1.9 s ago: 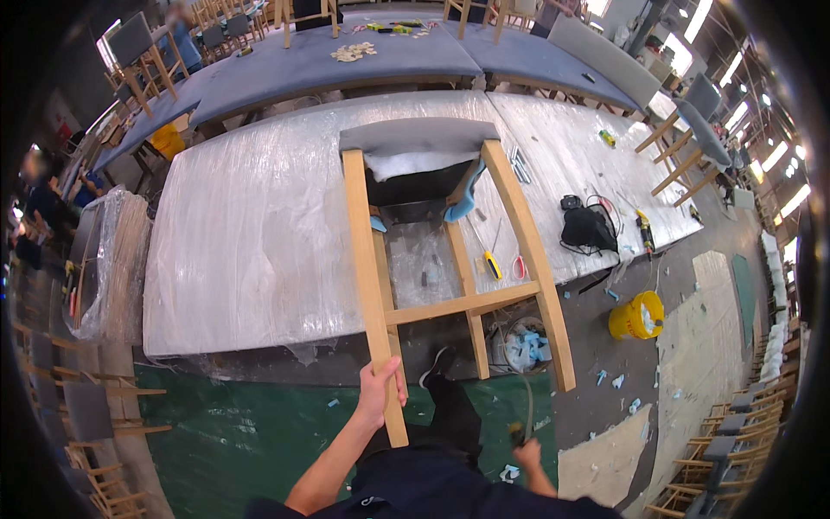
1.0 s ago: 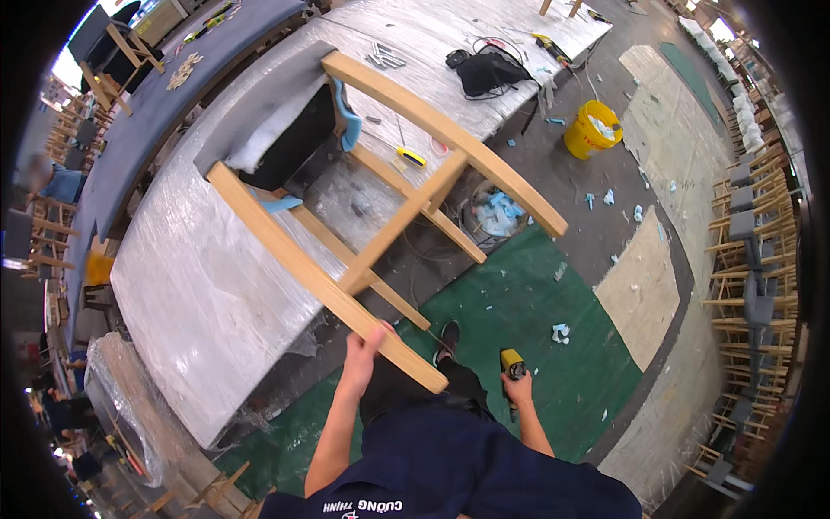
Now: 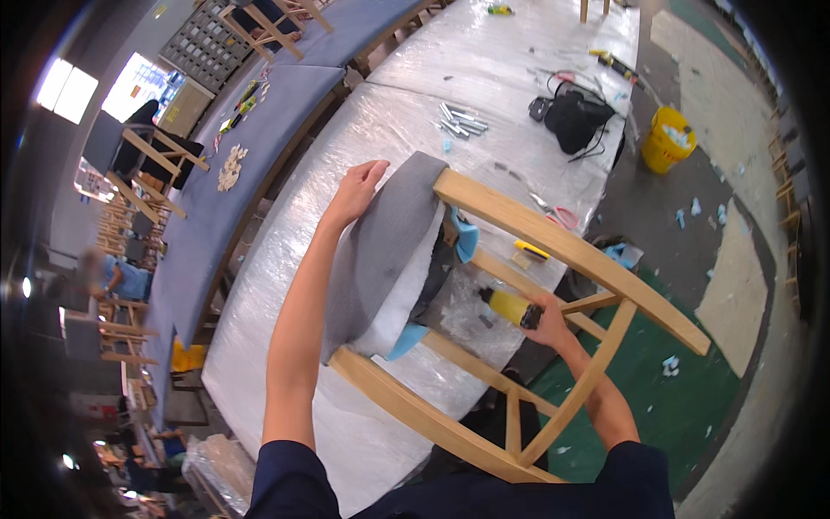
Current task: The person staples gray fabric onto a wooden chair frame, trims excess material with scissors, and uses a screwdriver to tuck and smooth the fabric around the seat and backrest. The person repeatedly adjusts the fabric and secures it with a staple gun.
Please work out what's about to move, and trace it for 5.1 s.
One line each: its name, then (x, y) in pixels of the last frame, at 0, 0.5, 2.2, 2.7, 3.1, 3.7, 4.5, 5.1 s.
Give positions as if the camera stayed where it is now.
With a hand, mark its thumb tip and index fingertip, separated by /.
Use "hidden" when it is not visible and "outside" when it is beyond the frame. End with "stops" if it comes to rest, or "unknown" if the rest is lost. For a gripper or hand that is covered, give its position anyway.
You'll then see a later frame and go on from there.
wooden chair with gray upholstery: (447, 292) (440, 298) (435, 289) (433, 298) (437, 298) (441, 293) (425, 298) (429, 299)
yellow pneumatic staple gun: (511, 308) (478, 246) (459, 241) (463, 248) (458, 253) (450, 270) (454, 266) (436, 284)
left hand: (386, 166)/(388, 168) (424, 188)/(408, 160) (380, 181)/(375, 170) (408, 227)/(403, 186) (409, 234)/(409, 187) (398, 241)/(405, 192) (394, 249)/(388, 211) (380, 264)/(396, 214)
right hand: (520, 321)/(516, 297) (465, 260)/(473, 242) (444, 258)/(450, 241) (447, 264)/(453, 246) (446, 268)/(448, 252) (436, 279)/(440, 265) (430, 283)/(437, 264) (421, 301)/(424, 281)

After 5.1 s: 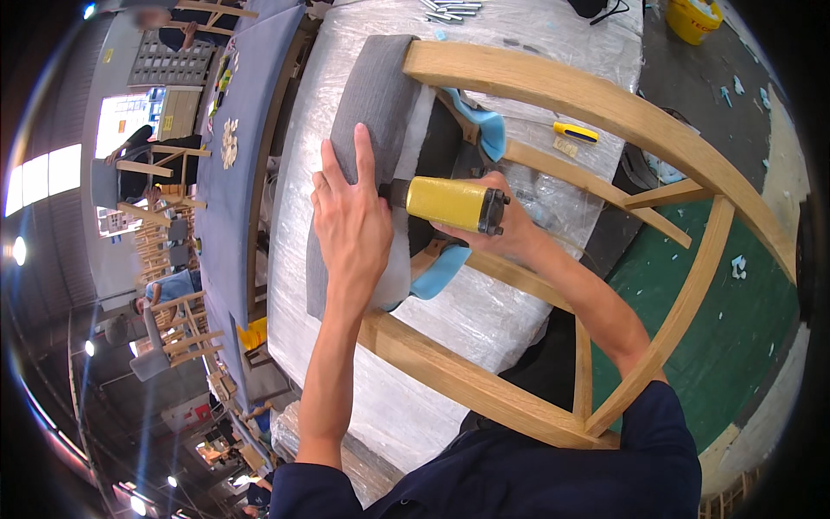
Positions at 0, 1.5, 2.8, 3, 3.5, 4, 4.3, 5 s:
wooden chair with gray upholstery: (454, 221) (456, 208) (461, 207) (460, 205) (458, 212) (456, 213) (455, 216) (452, 224)
yellow pneumatic staple gun: (449, 204) (436, 243) (431, 269) (432, 279) (428, 282) (426, 294) (426, 298) (420, 317)
left hand: (367, 199)/(358, 131) (362, 233)/(341, 176) (357, 260)/(331, 207) (354, 269)/(331, 209) (322, 267)/(304, 227) (358, 281)/(326, 232) (370, 308)/(325, 239) (363, 313)/(343, 285)
right hand: (435, 230)/(430, 205) (422, 265)/(416, 243) (412, 290)/(408, 269) (415, 295)/(409, 276) (415, 296)/(410, 279) (411, 306)/(407, 289) (414, 311)/(411, 288) (421, 323)/(413, 290)

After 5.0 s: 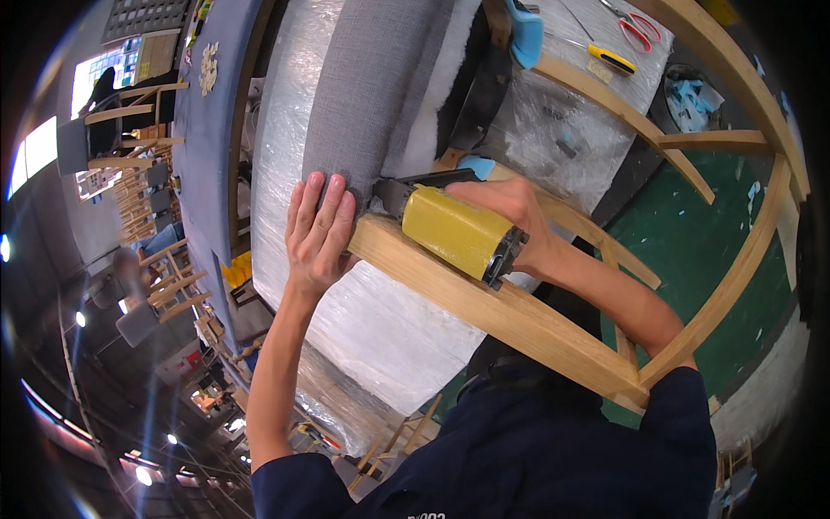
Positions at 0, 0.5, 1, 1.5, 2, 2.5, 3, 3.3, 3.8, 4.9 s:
wooden chair with gray upholstery: (477, 130) (470, 131) (470, 130) (476, 122) (529, 106) (529, 106) (529, 106) (529, 106) (530, 110) (524, 116)
yellow pneumatic staple gun: (454, 231) (453, 236) (466, 235) (462, 227) (689, 289) (702, 329) (664, 360) (672, 364) (743, 297) (641, 3)
left hand: (373, 228)/(350, 190) (375, 238)/(359, 215) (366, 235)/(354, 218) (379, 238)/(365, 224) (389, 286)/(378, 268) (373, 271)/(334, 253) outside (641, 126)/(638, 11) (502, 261)/(455, 253) (535, 302)/(477, 300)
right hand: (454, 240)/(445, 196) (451, 254)/(441, 213) (454, 249)/(446, 207) (458, 236)/(452, 199) (684, 306)/(696, 287) (687, 345)/(704, 332) (652, 365)/(663, 365) (669, 368)/(674, 369) (735, 295)/(743, 297) (659, 27)/(643, 0)

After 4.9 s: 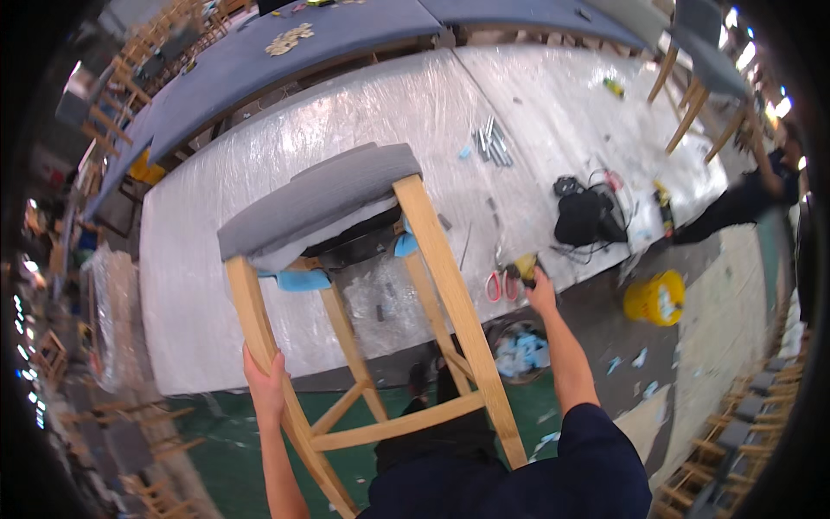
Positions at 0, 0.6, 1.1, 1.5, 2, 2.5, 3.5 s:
wooden chair with gray upholstery: (357, 279) (350, 269) (369, 274) (373, 274) (370, 274) (380, 266) hidden
yellow-handled screwdriver: hidden (462, 271) (421, 71) (418, 71) (407, 84) (399, 109) (194, 218)
left hand: (280, 359)/(257, 336) (293, 262)/(262, 216) (370, 204)/(344, 159) (371, 202)/(346, 158) (369, 201)/(344, 158) (382, 201)/(355, 160) unknown
right hand: (524, 291)/(532, 268) (455, 290)/(459, 283) (411, 77)/(413, 73) (393, 86)/(398, 82) (394, 90)/(400, 84) (387, 105)/(389, 98) (187, 221)/(189, 209)

